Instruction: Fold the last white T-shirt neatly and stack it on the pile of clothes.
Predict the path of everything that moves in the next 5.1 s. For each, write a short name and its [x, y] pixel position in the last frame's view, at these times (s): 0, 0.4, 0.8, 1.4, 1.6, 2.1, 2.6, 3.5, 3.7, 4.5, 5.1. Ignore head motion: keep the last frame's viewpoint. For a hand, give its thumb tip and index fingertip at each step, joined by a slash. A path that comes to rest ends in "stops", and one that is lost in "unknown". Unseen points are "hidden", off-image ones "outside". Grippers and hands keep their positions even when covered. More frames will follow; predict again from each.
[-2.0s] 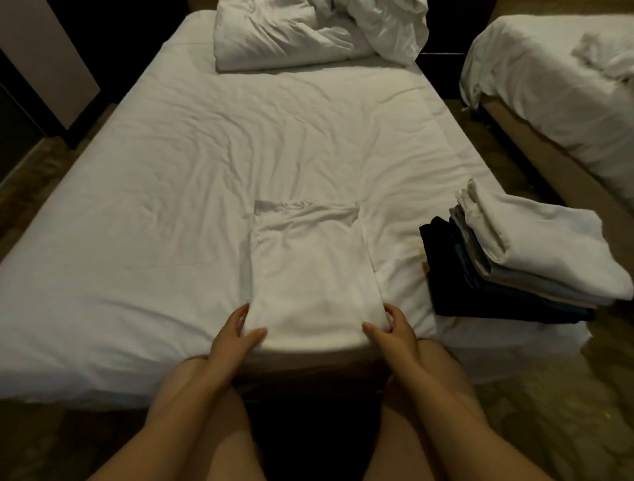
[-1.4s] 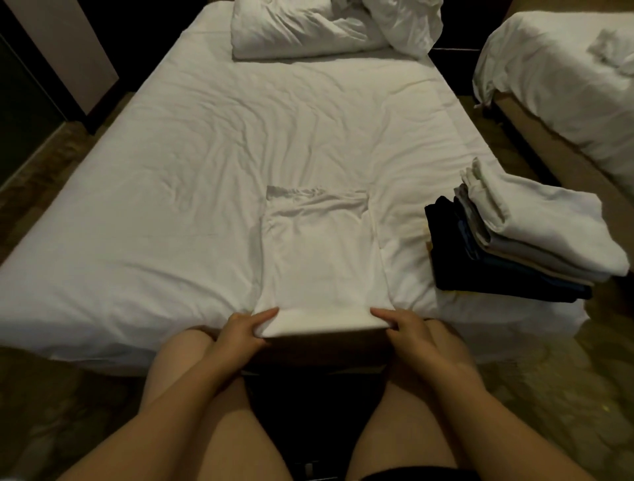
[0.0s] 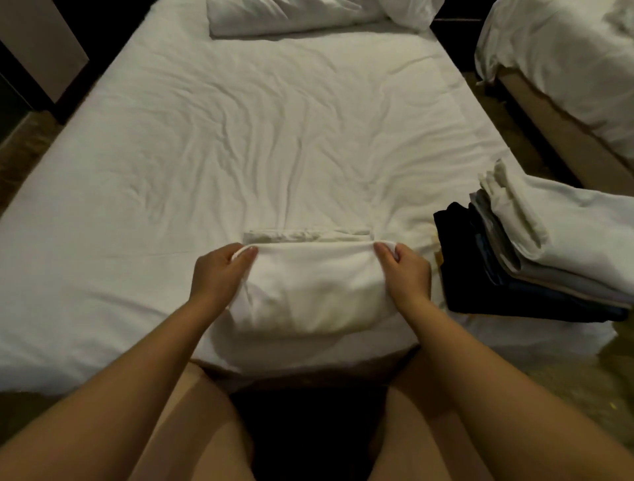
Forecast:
white T-shirt: [312, 286] [311, 270] [310, 260] [312, 272] [311, 271] [327, 271] [610, 146] [567, 222] [603, 197] [537, 234] [528, 224]
left hand: [254, 245]/[250, 267] [260, 225]/[260, 240] [287, 244]/[280, 218] [274, 259]/[259, 235] [269, 264]/[252, 247] [275, 265]/[262, 232] [533, 144]/[484, 60] [572, 213]/[505, 168] [597, 180]/[552, 126] [559, 224]/[547, 192] [544, 209]/[529, 188]
right hand: [380, 242]/[392, 267] [368, 221]/[374, 239] [329, 243]/[348, 213] [345, 251]/[361, 224] [352, 263]/[369, 233] [379, 268]/[379, 228] outside [628, 244]/outside outside [550, 229]/[556, 200] [543, 217]/[543, 197]

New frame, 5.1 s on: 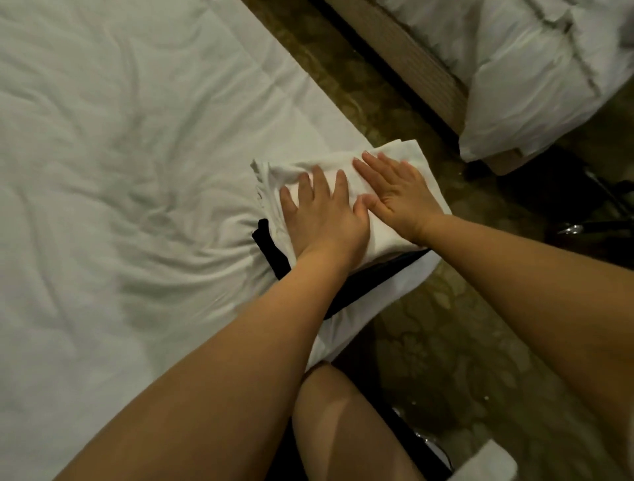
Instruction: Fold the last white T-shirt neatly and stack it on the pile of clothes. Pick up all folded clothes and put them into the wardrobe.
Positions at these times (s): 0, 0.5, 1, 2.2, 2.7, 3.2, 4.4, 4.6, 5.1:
white T-shirt: [352, 203] [354, 205] [352, 210] [359, 217] [388, 238] [433, 356] [526, 447] outside hidden
stack of folded clothes: [357, 278] [357, 278] [357, 278] [352, 239] [355, 237] [372, 298] [416, 335] [500, 387] hidden
left hand: [359, 191]/[338, 162] [352, 207]/[339, 177] [343, 215]/[328, 200] [393, 153]/[347, 172] [411, 177]/[357, 202] [434, 253]/[419, 340] [489, 299]/[503, 436] [625, 322]/outside unknown
right hand: [362, 192]/[355, 157] [362, 201]/[356, 167] [358, 198]/[344, 170] [374, 179]/[326, 177] [397, 182]/[379, 211] [437, 255]/[371, 268] [502, 319]/[401, 298] outside/[558, 339] unknown

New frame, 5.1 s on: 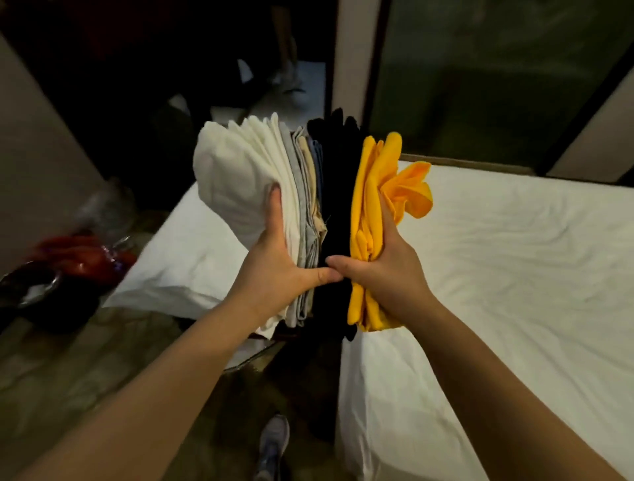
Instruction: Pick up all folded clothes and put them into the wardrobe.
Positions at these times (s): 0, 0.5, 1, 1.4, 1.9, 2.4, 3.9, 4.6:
white T-shirt: [248, 196] outside outside outside outside outside [206, 4] outside
stack of folded clothes: [329, 223] outside outside outside outside [34, 72] [226, 12] outside
left hand: [343, 267]/[274, 174] [2, 407]/outside outside outside outside [36, 83]/[2, 49] [229, 14]/outside [253, 1]/outside
right hand: [325, 252]/[375, 183] outside/[20, 277] outside outside outside [31, 79]/[60, 57] [225, 14]/[235, 4] outside

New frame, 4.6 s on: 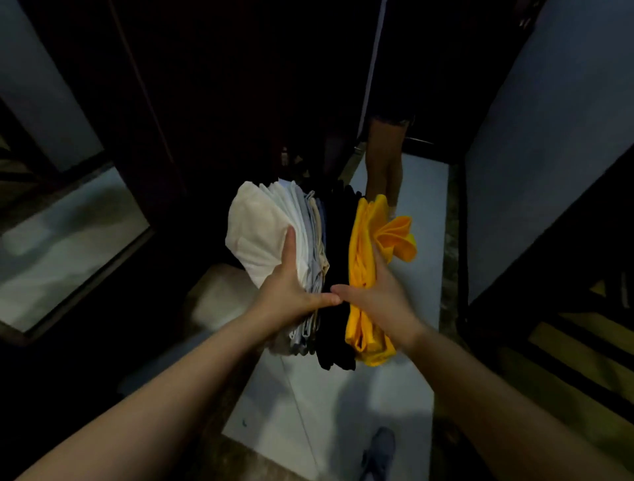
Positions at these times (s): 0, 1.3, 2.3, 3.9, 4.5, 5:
white T-shirt: [269, 243] [294, 97] [258, 122] [234, 189] [238, 185] [235, 190]
stack of folded clothes: [335, 273] [323, 100] [280, 124] [249, 195] [248, 195] [247, 201]
left hand: [342, 294]/[288, 220] [331, 103]/[296, 83] [286, 123]/[257, 112] [257, 187]/[238, 179] [232, 175]/[220, 169] [230, 179]/[215, 174]
right hand: [329, 286]/[360, 231] [326, 102]/[329, 81] [283, 125]/[278, 113] [253, 198]/[249, 199] [251, 189]/[242, 176] [248, 190]/[243, 180]

